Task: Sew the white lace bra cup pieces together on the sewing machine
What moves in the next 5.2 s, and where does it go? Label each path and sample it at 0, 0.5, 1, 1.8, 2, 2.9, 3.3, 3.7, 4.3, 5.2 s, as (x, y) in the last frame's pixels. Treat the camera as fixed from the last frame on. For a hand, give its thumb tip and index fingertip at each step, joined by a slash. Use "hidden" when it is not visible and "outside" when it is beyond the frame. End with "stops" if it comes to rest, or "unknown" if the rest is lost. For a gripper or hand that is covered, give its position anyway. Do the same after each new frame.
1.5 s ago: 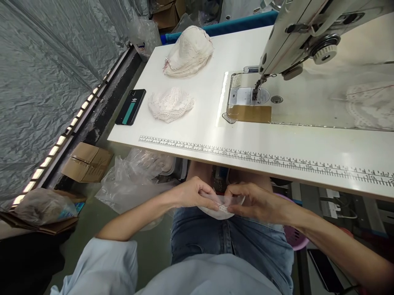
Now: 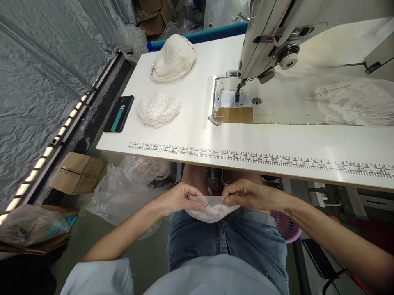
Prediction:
white lace and mesh bra cup piece: (212, 210) (210, 208) (208, 209) (216, 209) (217, 209) (213, 211) (201, 209) (216, 198) (217, 207) (217, 209)
left hand: (208, 210)/(210, 205) (211, 207)/(210, 204) (213, 207)/(212, 204) (208, 217)/(210, 209) (208, 214)/(210, 207) (208, 214)/(209, 211) (215, 193)/(207, 193) (207, 197)/(206, 174) (213, 207)/(214, 201) (213, 214)/(215, 207)
right hand: (224, 203)/(224, 210) (223, 208)/(222, 211) (218, 210)/(224, 212) (223, 209)/(226, 214) (225, 210)/(229, 215) (217, 209)/(223, 215) (206, 214)/(208, 196) (219, 194)/(218, 201) (229, 198)/(230, 207) (227, 216)/(226, 213)

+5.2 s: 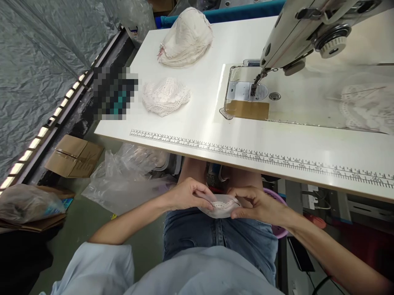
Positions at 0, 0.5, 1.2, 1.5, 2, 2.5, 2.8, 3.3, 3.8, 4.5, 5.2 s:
left hand: (215, 211)/(218, 203) (222, 214)/(221, 207) (220, 213)/(222, 206) (220, 216)/(222, 209) (217, 212)/(220, 205) (214, 206)/(218, 208) (214, 206)/(218, 208) (215, 220)/(220, 208) (214, 214)/(218, 208) (213, 213)/(218, 208) (209, 213)/(214, 210)
right hand: (230, 214)/(228, 210) (225, 211)/(234, 213) (228, 210)/(230, 212) (228, 214)/(228, 212) (225, 211)/(229, 212) (235, 207)/(238, 209) (234, 206)/(240, 209) (234, 206)/(239, 209) (234, 204)/(239, 208) (235, 208)/(238, 211) (232, 211)/(233, 211)

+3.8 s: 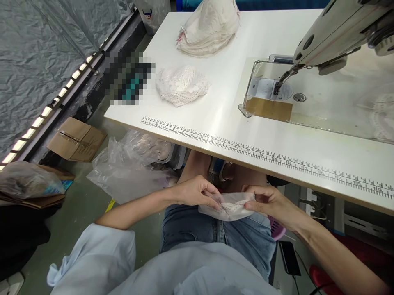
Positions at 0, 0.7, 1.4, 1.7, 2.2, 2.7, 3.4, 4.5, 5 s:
white lace and mesh bra cup piece: (229, 207) (227, 208) (226, 208) (225, 209) (255, 182) (283, 140) (254, 138) (254, 131) (254, 134)
bunch of white lace and mesh pieces: hidden hidden hidden hidden (264, 178) (361, 129) stops
left hand: (222, 211)/(224, 205) (221, 210)/(225, 205) (217, 209)/(220, 206) (220, 207)/(223, 205) (268, 172)/(241, 178) (309, 126)/(320, 123) (241, 151)/(240, 155) (245, 155)/(250, 151) (245, 151)/(247, 152)
right hand: (244, 204)/(246, 207) (244, 207)/(246, 211) (241, 210)/(241, 210) (242, 210)/(237, 202) (323, 164)/(306, 168) (317, 159)/(279, 111) (278, 152)/(268, 155) (323, 149)/(306, 151) (265, 166)/(251, 162)

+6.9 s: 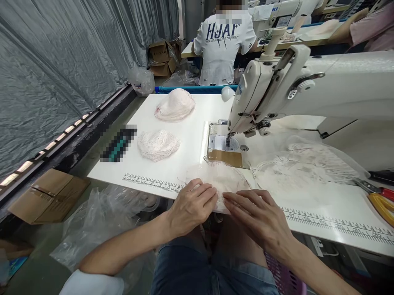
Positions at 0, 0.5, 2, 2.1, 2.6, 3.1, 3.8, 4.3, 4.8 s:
white lace and mesh bra cup piece: (217, 184) (226, 185) (221, 138) (222, 136) (224, 138) (224, 134) (204, 142) (193, 185) (200, 272)
left hand: (214, 199)/(219, 196) (223, 212)/(222, 199) (233, 159)/(228, 148) (232, 159)/(229, 149) (229, 157)/(224, 156) (227, 154)/(222, 152) (212, 165)/(203, 158) (196, 206)/(203, 205) (179, 278)/(195, 248)
right hand: (233, 206)/(224, 203) (234, 207)/(227, 200) (244, 142)/(234, 144) (243, 146)/(233, 142) (246, 152)/(241, 149) (249, 148)/(241, 144) (230, 167)/(227, 165) (220, 234)/(207, 185) (226, 270)/(236, 264)

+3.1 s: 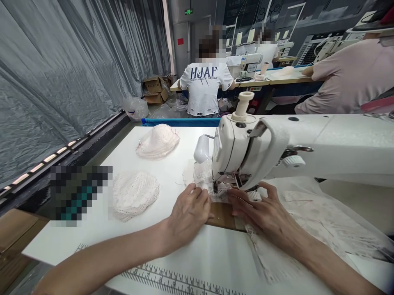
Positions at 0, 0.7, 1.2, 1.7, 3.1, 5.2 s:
white lace and mesh bra cup piece: (207, 180) (185, 191) (165, 273) hidden outside hidden
bunch of white lace and mesh pieces: (289, 244) (289, 244) (289, 244) (289, 244) (289, 244) (277, 241)
left hand: (212, 208)/(207, 204) (194, 225)/(184, 216) outside unknown
right hand: (237, 204)/(227, 197) (213, 246)/(211, 235) outside/(183, 276) unknown

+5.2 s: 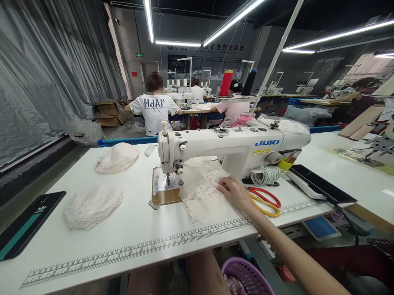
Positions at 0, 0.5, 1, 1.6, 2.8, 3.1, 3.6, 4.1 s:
bunch of white lace and mesh pieces: (206, 202) (212, 199) outside outside outside outside outside outside
right hand: (220, 186)/(221, 187) (224, 184)/(222, 189) outside outside/(165, 294) outside outside outside outside

